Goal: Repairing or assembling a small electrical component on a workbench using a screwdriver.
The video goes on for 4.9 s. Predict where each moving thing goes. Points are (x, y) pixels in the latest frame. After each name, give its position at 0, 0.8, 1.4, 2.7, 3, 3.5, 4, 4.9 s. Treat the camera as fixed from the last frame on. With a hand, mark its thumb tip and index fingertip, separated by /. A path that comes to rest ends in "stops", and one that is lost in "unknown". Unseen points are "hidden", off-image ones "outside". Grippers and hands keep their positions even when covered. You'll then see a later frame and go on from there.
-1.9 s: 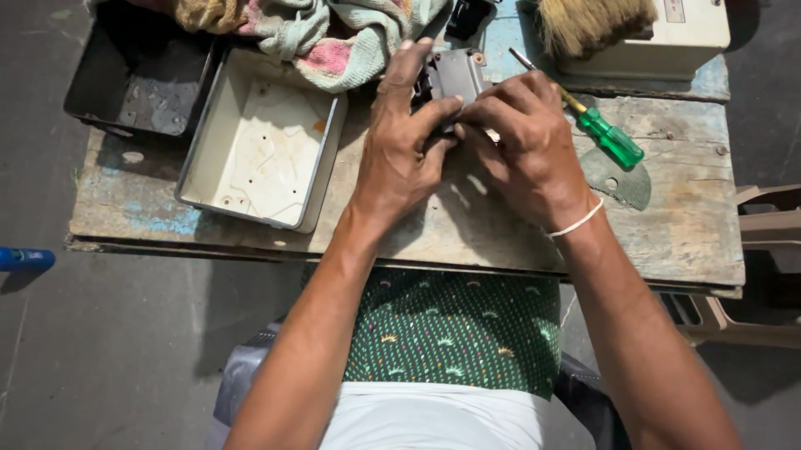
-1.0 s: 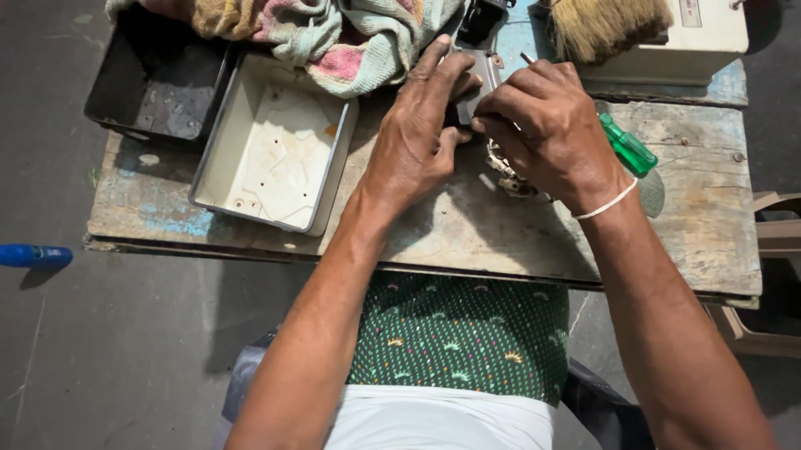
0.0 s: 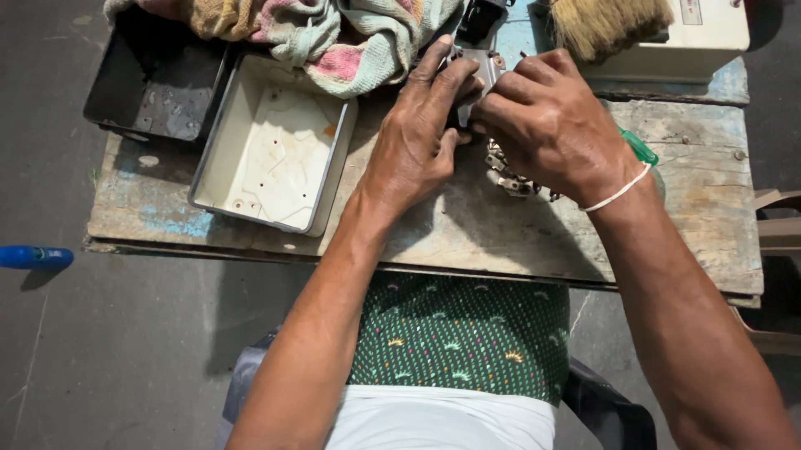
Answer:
grey and black electrical switch block: (473, 77) (475, 76) (475, 76) (486, 92) (482, 89) stops
green-handled screwdriver with yellow shaft: (625, 135) (625, 135) (625, 135) (642, 74) outside (673, 9) outside outside
left hand: (453, 133)/(476, 62) (451, 135)/(477, 61) (451, 135)/(474, 62) (463, 135)/(481, 61) (476, 140)/(480, 90) (477, 137)/(483, 89) (478, 136)/(485, 110) (479, 136)/(488, 110)
right hand: (482, 127)/(484, 114) (490, 134)/(487, 116) (489, 135)/(484, 118) (638, 64)/(662, 62) (723, 16)/outside (714, 12)/outside outside outside

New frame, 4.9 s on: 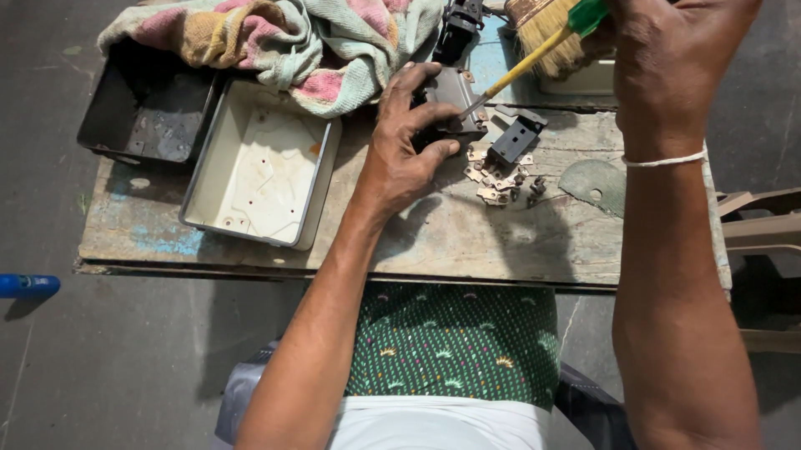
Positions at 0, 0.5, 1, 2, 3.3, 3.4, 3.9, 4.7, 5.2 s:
green-handled screwdriver with yellow shaft: (576, 24) (559, 33) (540, 52) (529, 61) (570, 86) (569, 90) (578, 94) (568, 84) (586, 96)
left hand: (456, 149)/(462, 125) (450, 148)/(466, 124) (454, 146)/(456, 81) (451, 147)/(452, 80) (462, 147)/(437, 63) (455, 144)/(427, 65) (461, 143)/(441, 87) stops
right hand: outside outside/(629, 15) (566, 40)/(587, 42) (568, 33)/(593, 40) (636, 67)/(633, 53) (636, 70)/(634, 54) (652, 101)/(643, 79) (633, 81)/(663, 57) (647, 92)/(654, 83)

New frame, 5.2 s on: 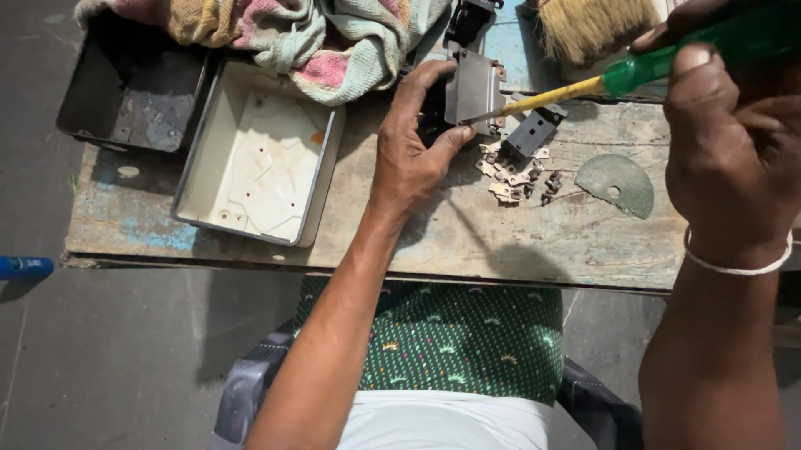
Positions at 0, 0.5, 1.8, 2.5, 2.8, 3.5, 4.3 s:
grey and black electrical switch block: (469, 90) (472, 91) (472, 92) (472, 93) (465, 93) (466, 118) (463, 133)
green-handled screwdriver with yellow shaft: (612, 81) (609, 59) (584, 67) (578, 70) (588, 77) (613, 78) (605, 106)
left hand: (469, 133)/(455, 70) (473, 135)/(459, 70) (476, 134)/(460, 71) (472, 135)/(458, 70) (468, 138)/(445, 58) (462, 116)/(444, 75) (476, 125)/(460, 97)
right hand: (679, 79)/(687, 69) (670, 51)/(676, 49) (607, 36)/outside (616, 48)/outside (630, 75)/outside (651, 71)/(754, 16) (642, 121)/(730, 90)

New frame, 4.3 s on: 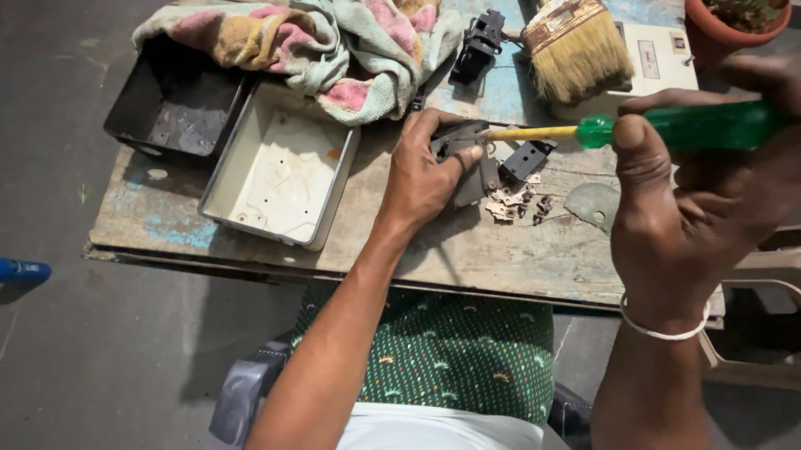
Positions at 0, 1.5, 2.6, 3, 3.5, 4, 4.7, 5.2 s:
green-handled screwdriver with yellow shaft: (589, 131) (567, 157) (525, 170) (553, 156) (526, 167) (540, 154) (533, 155) (531, 155)
left hand: (478, 151)/(464, 126) (477, 134)/(466, 133) (479, 136)/(469, 133) stops
right hand: (619, 145)/(683, 120) (595, 167)/(666, 150) (541, 178)/(610, 137) (591, 152)/(652, 114) (549, 160)/(614, 145) (565, 153)/(626, 114) (560, 136)/(636, 115) (566, 158)/(628, 117)

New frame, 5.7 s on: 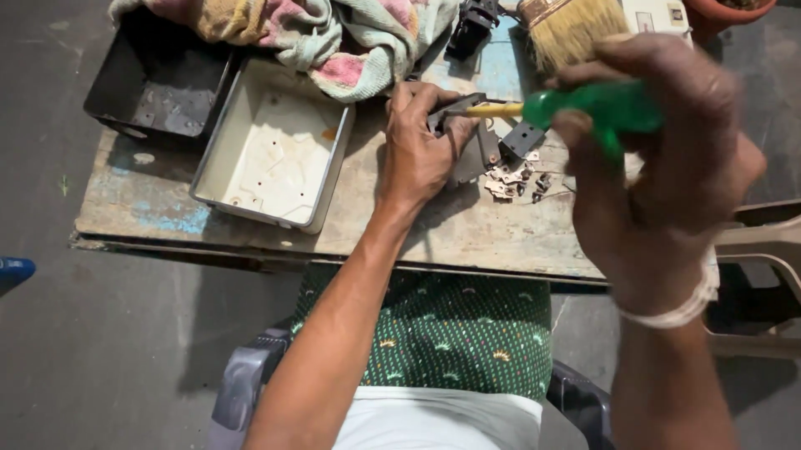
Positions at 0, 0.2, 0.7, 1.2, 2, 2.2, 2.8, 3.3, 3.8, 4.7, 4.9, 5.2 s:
green-handled screwdriver with yellow shaft: (534, 110) (535, 106) (540, 103) (554, 91) (621, 70) (613, 83) (591, 92) (588, 98) (590, 101) (585, 75) (589, 71) (564, 82)
left hand: (473, 120)/(457, 107) (471, 119)/(455, 107) (471, 113)/(453, 100) (472, 112)/(450, 99) (469, 108)/(453, 96) (465, 111)/(460, 86) stops
right hand: (551, 100)/(613, 62) (558, 92)/(624, 62) (549, 83)/(623, 46) (549, 96)/(631, 42) (652, 78)/(748, 47) (640, 90)/(734, 61) (618, 101)/(705, 72) (613, 112)/(707, 78) (613, 105)/(704, 81) (609, 64)/outside (625, 84)/outside (567, 54)/(645, 10)

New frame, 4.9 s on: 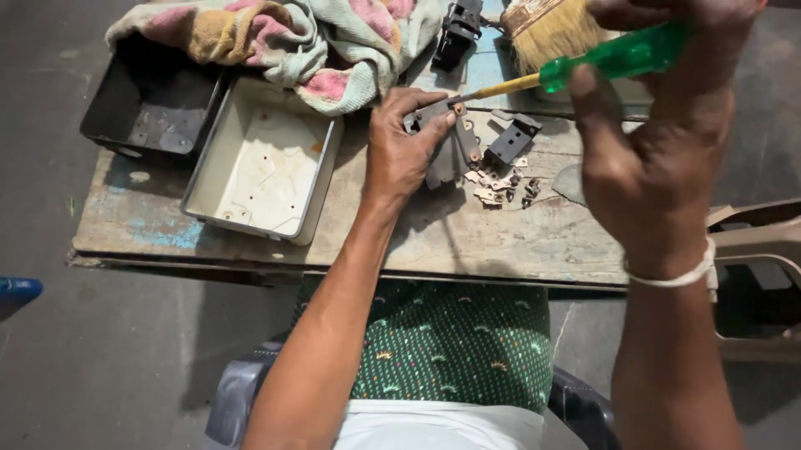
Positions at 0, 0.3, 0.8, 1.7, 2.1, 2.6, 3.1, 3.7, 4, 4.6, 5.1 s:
green-handled screwdriver with yellow shaft: (552, 76) (524, 89) (537, 74) (522, 84) (543, 77) (530, 84) (559, 68) (550, 70) (541, 72) (543, 60) (582, 72)
left hand: (453, 120)/(447, 98) (450, 121)/(446, 100) (455, 122)/(449, 100) (456, 124)/(450, 100) (454, 121)/(448, 98) (452, 123)/(448, 100) (459, 122)/(453, 100) (457, 122)/(451, 98) (450, 119)/(446, 97) (453, 122)/(448, 97) (440, 104)/(436, 89)
right hand: (590, 87)/outside (527, 61)/(591, 15) (551, 63)/(597, 17) (531, 60)/(608, 8) (572, 92)/(657, 10) (565, 52)/outside (580, 45)/outside (589, 80)/(617, 20) (582, 68)/(616, 13) (565, 47)/outside (626, 82)/(688, 16)

